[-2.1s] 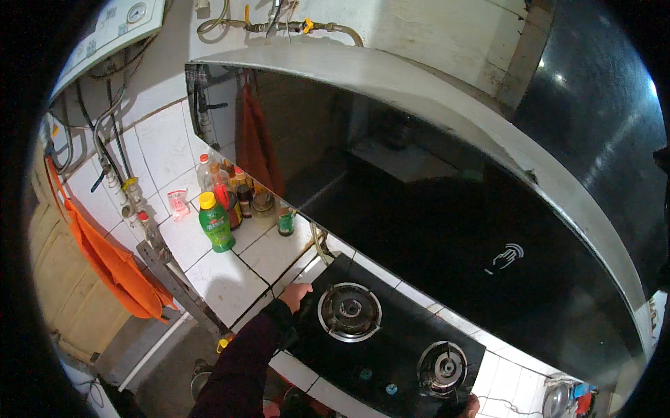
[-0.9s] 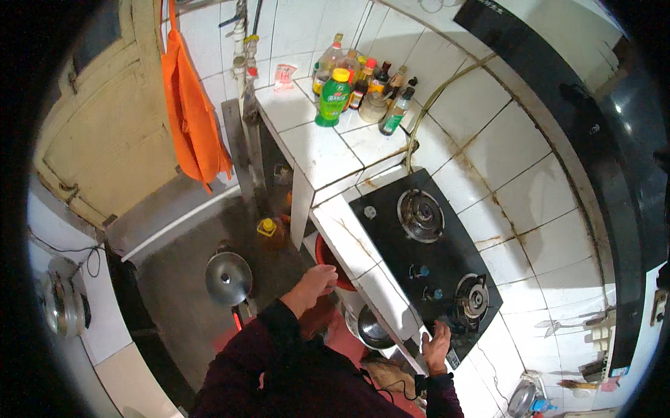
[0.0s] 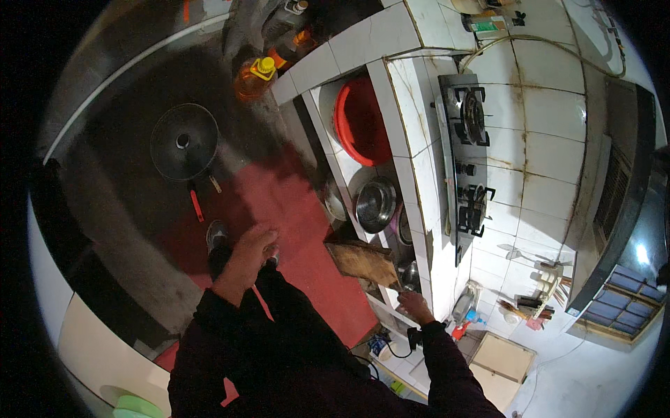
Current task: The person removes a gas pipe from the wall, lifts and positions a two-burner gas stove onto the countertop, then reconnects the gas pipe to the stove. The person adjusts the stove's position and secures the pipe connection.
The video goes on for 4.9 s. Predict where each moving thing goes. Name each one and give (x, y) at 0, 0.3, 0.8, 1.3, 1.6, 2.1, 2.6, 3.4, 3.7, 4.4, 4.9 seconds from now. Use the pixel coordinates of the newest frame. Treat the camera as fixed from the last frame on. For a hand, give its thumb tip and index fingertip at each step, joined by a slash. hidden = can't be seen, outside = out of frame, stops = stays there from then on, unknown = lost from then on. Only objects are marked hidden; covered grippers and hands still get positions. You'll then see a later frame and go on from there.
black two-burner gas stove: (467, 167) (467, 167) (467, 167) (467, 167) (462, 165) (464, 179) (468, 183) (484, 166) (488, 158) (496, 159) (499, 159)
yellowish gas hose: (482, 50) (482, 50) (482, 50) (482, 50) (468, 116) (441, 202) (445, 170) (460, 147) (470, 145) (478, 149) (482, 156)
left hand: (272, 233)/(277, 230) (307, 240)/(314, 234) (417, 259)/(417, 250) (434, 239)/(430, 233) (431, 229)/(434, 223) (449, 203)/(450, 193) (445, 208)/(442, 209) (448, 207)/(444, 204) (454, 207)/(448, 201) (462, 211)/(458, 212) (463, 210)/(462, 208)
right hand: (399, 304)/(399, 299) (416, 290)/(415, 289) (446, 275)/(435, 271) (466, 240)/(453, 237) (464, 234)/(456, 228) (484, 240)/(468, 236) (491, 241)/(476, 238) (505, 244)/(487, 243) (509, 243)/(489, 242) (507, 246)/(490, 248) (509, 246)/(493, 248)

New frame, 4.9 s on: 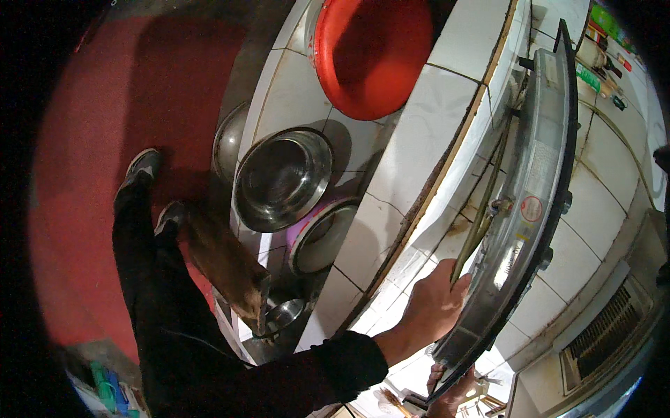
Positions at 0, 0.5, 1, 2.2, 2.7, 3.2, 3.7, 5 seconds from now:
black two-burner gas stove: (531, 230) (529, 233) (517, 234) (444, 177) (464, 202) (474, 216) (507, 247) (461, 216)
yellowish gas hose: (481, 214) (463, 212) (455, 218) (616, 133) (617, 100) (619, 96) (561, 123) hidden
left hand: (463, 283)/(457, 277) (438, 277)/(430, 276) (433, 271)/(428, 275) (389, 250)/(390, 237) (413, 249)/(410, 234) (436, 237)/(427, 221) (448, 246)/(442, 247) (457, 234)/(449, 214)
right hand: (474, 357)/(448, 352) (457, 354)/(439, 348) (446, 345)/(426, 342) (415, 329)/(415, 317) (579, 57)/(579, 57) (566, 64)/(570, 71) (635, 153)/(637, 162) (548, 47)/(553, 60)

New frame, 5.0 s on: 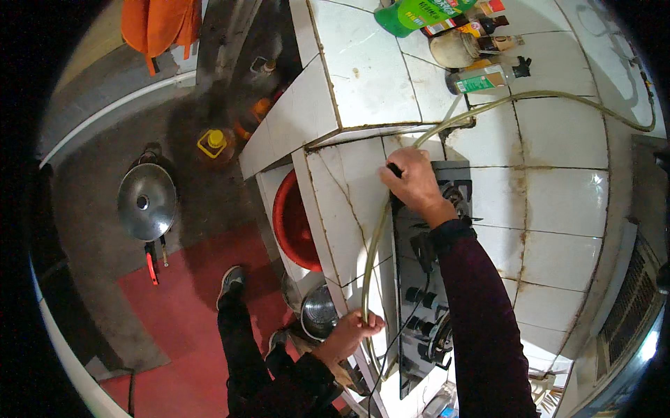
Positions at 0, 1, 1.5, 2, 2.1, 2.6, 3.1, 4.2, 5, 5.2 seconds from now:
black two-burner gas stove: (431, 287) (429, 276) (416, 266) (416, 266) (413, 267) (399, 258) (407, 247) (448, 199) (493, 205) (506, 210)
yellowish gas hose: (380, 225) (373, 178) (416, 213) (430, 252) (434, 242) (434, 259) (454, 240) (397, 391) (428, 379) (426, 373)
left hand: (379, 331)/(370, 326) (347, 231)/(354, 248) (392, 278)/(398, 292) (408, 313)/(402, 326) (401, 313)/(395, 325) (382, 335)/(385, 324) (366, 330)/(370, 305) (399, 394)/(404, 391) (443, 394)/(440, 393) (444, 395)/(442, 393)
right hand: (384, 172)/(396, 173) (383, 178)/(402, 163) (432, 223)/(424, 211) (383, 400)/(378, 393) (393, 393)/(386, 385) (394, 379)/(385, 372) (397, 375)/(393, 359) (375, 363)/(370, 345) (429, 377)/(417, 373) (423, 381)/(411, 378)

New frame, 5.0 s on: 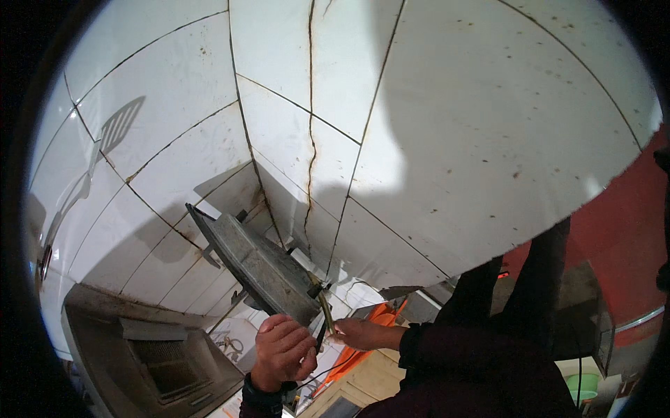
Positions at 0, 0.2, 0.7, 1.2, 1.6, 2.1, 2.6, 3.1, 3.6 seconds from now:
black two-burner gas stove: (260, 270) (254, 278) (253, 275) (266, 260) (276, 258) (300, 242) (319, 239) (315, 231) (327, 227)
yellowish gas hose: (327, 311) (328, 303) (331, 293) (348, 291) (353, 289) (271, 317) (318, 305) (309, 309) (307, 307)
left hand: (309, 347)/(313, 343) (310, 351)/(311, 346) (309, 341)/(310, 337) (329, 331)/(330, 327) (347, 325)/(348, 322) (370, 304)/(368, 294) (345, 298)/(348, 294) (342, 297)/(348, 294) (332, 299)/(338, 297)
right hand: (330, 339)/(340, 338) (336, 341)/(346, 342) (335, 319)/(337, 323) (347, 295)/(346, 305) (354, 289)/(352, 297) (368, 288)/(362, 279) (385, 269)/(378, 257) (388, 254)/(385, 237) (360, 231)/(375, 217)

